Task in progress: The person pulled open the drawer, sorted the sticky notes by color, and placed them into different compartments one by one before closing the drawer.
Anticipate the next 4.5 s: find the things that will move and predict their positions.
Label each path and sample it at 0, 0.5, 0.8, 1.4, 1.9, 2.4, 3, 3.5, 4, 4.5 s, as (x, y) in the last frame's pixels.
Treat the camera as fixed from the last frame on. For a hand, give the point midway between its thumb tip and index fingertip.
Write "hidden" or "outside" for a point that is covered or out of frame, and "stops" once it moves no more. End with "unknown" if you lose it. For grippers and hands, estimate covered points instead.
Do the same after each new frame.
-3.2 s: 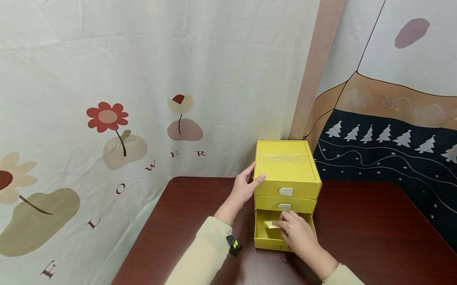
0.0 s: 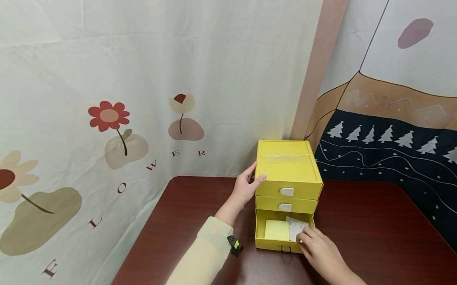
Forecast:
yellow sticky note pad: (277, 230) (277, 225) (277, 223) (277, 218) (276, 218) (276, 216) hidden hidden hidden hidden
yellow drawer with black loop pull: (286, 240) (285, 235) (285, 232) (284, 227) (284, 227) (284, 225) (285, 221) (284, 218) stops
right hand: (293, 246) (291, 238) (291, 235) (291, 229) (291, 234) (290, 239) (289, 234) (288, 230) (286, 229) (284, 229)

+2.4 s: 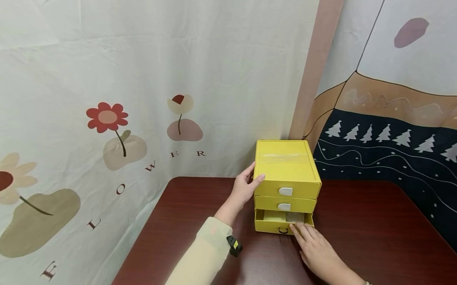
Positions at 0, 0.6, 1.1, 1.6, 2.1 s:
right hand: (289, 238) (288, 234) (287, 229) (286, 229) (283, 229)

